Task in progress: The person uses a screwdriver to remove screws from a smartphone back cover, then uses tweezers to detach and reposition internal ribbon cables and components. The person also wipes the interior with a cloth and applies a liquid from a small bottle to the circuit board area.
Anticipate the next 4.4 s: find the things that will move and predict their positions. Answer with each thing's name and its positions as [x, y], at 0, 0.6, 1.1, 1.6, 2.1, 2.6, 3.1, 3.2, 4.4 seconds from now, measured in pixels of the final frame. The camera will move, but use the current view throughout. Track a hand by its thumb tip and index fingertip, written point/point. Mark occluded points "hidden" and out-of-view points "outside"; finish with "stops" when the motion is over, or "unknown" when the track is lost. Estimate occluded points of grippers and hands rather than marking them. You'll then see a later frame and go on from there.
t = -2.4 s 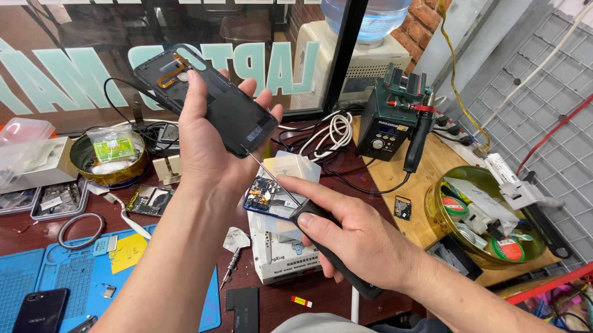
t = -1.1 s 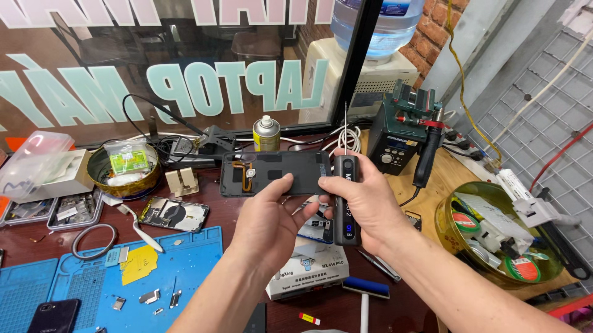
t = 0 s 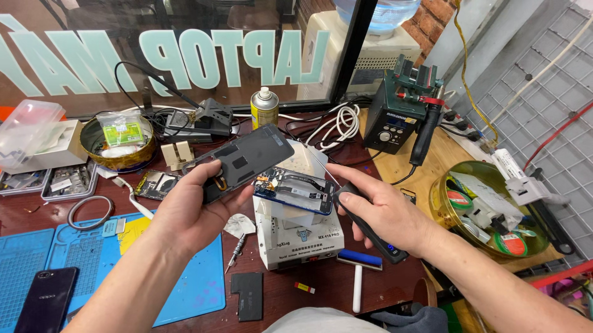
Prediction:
phone back cover, blue outside and black inside: [239, 161] [254, 153] [263, 149] [272, 144] [276, 139] [277, 137] [280, 135] [280, 135] [253, 133]
black electric screwdriver-like tool: [363, 217] [363, 220] [354, 221] [346, 227] [343, 230] [341, 231] [337, 237] [337, 238] [357, 221]
left hand: [215, 162]/[230, 162] [233, 153]/[245, 156] [241, 150]/[252, 153] [252, 146]/[262, 149] [256, 141]/[269, 145] [257, 139]/[270, 139] [257, 139]/[268, 137] [256, 137]/[270, 136] [232, 144]/[240, 142]
right hand: [344, 200]/[327, 166] [342, 203]/[323, 168] [334, 207]/[314, 172] [325, 211]/[306, 178] [322, 212]/[303, 178] [319, 214]/[300, 182] [315, 218]/[296, 186] [315, 220]/[294, 187] [341, 197]/[325, 170]

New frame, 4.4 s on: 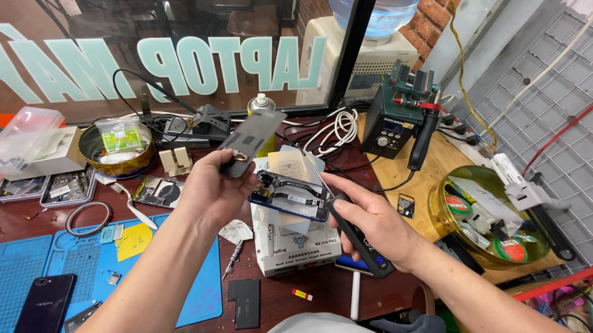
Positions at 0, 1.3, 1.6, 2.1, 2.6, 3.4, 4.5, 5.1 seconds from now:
phone back cover, blue outside and black inside: [250, 141] [232, 128] [237, 130] [238, 128] [245, 130] [244, 133] [243, 129] [260, 144]
black electric screwdriver-like tool: [354, 228] [346, 220] [344, 222] [345, 223] [335, 231] [329, 238] [329, 242] [320, 171]
left hand: [229, 151]/[238, 150] [245, 145]/[243, 131] [249, 147]/[247, 131] [252, 144]/[249, 128] [260, 144]/[255, 130] [259, 146]/[252, 131] [258, 141]/[253, 128] [276, 155]/[275, 155]
right hand: [337, 205]/[322, 178] [324, 202]/[307, 167] [320, 207]/[301, 175] [320, 208]/[303, 174] [313, 214]/[296, 183] [307, 220]/[287, 187] [305, 222]/[286, 190] [294, 157]/[310, 127]

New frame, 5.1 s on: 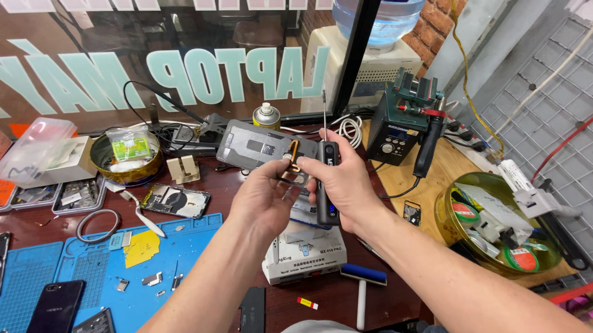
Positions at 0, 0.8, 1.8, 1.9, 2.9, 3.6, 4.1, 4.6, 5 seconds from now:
phone back cover, blue outside and black inside: [269, 151] [252, 169] [258, 161] [257, 161] [257, 157] [262, 159] [266, 158] stops
black electric screwdriver-like tool: [327, 178] [345, 162] [377, 220] [376, 221] [374, 227] [376, 223] [375, 230] [379, 223] [373, 229]
left hand: [285, 161]/[284, 161] [218, 162]/[241, 160] [230, 158]/[242, 154] [229, 157]/[243, 154] [230, 156]/[244, 152] [235, 158]/[248, 153] [242, 157]/[253, 152] stops
right hand: [302, 163]/[318, 134] [320, 149]/[320, 127] [345, 202]/[332, 167] [344, 203]/[331, 168] [343, 211]/[330, 177] [346, 202]/[335, 170] [341, 213]/[330, 177] [350, 203]/[339, 172] [340, 210]/[330, 177]

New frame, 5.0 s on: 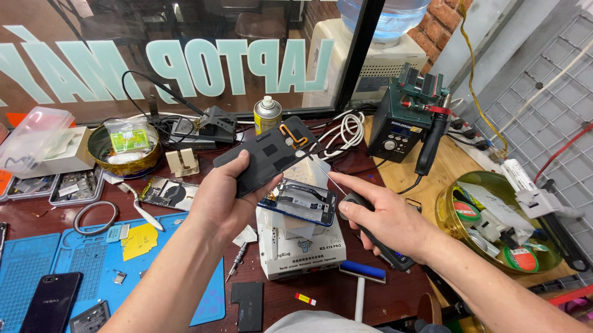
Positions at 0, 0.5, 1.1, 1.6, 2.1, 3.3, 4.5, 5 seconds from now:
phone back cover, blue outside and black inside: [265, 154] [258, 155] [304, 190] [294, 199] stops
black electric screwdriver-like tool: [372, 227] [384, 219] [390, 228] [370, 227] [334, 189] [226, 234] [302, 209] [378, 216]
left hand: [242, 152]/[252, 148] [239, 162]/[241, 153] [288, 205]/[283, 202] [247, 209]/[236, 209] [250, 176]/[245, 173] [68, 301]/[71, 301] [104, 261]/[107, 259] [252, 188]/[252, 198]
right hand: [338, 207]/[328, 173] [355, 193]/[349, 171] [370, 202]/[363, 187] [341, 216]/[325, 195] [295, 195]/[277, 181] [178, 229]/[176, 223] [269, 183]/[261, 181] [358, 185]/[350, 181]

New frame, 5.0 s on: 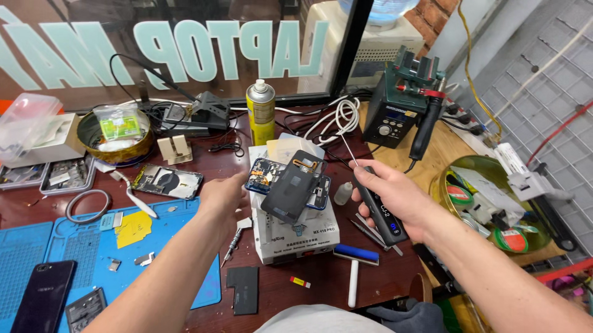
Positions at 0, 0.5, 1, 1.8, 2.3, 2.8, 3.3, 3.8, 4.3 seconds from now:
phone back cover, blue outside and black inside: [292, 186] [292, 186] [289, 155] [247, 118] [249, 123] [252, 123] [256, 125] [263, 125] [266, 122]
black electric screwdriver-like tool: [377, 201] [374, 206] [361, 173] [374, 193] [366, 198] [364, 202] [360, 207] [354, 213] [349, 216]
left hand: [250, 174]/[250, 185] [276, 200]/[272, 203] [263, 170]/[269, 167] [223, 117]/[235, 116] [228, 121]/[241, 120] [231, 120]/[245, 118] [236, 122]/[250, 119] [243, 121]/[256, 120] [247, 120]/[259, 119]
right hand: [358, 170]/[349, 166] [358, 174]/[348, 168] [350, 139]/[330, 133] [350, 169]/[335, 135] [338, 171]/[322, 140] [336, 176]/[321, 143] [331, 181]/[315, 147] [326, 187]/[309, 153] [319, 193]/[303, 159]

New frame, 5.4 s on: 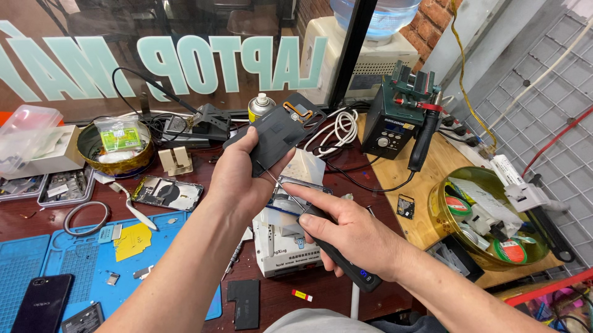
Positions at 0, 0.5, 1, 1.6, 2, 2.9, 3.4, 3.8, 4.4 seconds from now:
phone back cover, blue outside and black inside: [276, 133] [279, 132] [266, 130] [276, 115] [308, 135] [176, 184] [258, 132] [369, 164] [338, 159]
black electric screwdriver-like tool: [335, 242] [331, 247] [361, 219] [375, 201] [386, 192] [370, 212] [394, 212] [450, 230] [433, 228]
left hand: [249, 128]/[265, 126] [252, 129]/[268, 128] [236, 133]/[253, 126] [264, 140]/[266, 117] [270, 163]/[285, 137] [155, 201]/[162, 196] [241, 159]/[251, 154] [367, 194]/[369, 187] [350, 165]/[347, 168]
right hand: [304, 222]/[284, 187] [299, 226]/[279, 192] [343, 184]/[325, 154] [374, 160]/[358, 146] [398, 148]/[375, 150] [388, 170]/[362, 176] [392, 180]/[395, 172] [447, 199]/[446, 193] [422, 199]/[422, 191]

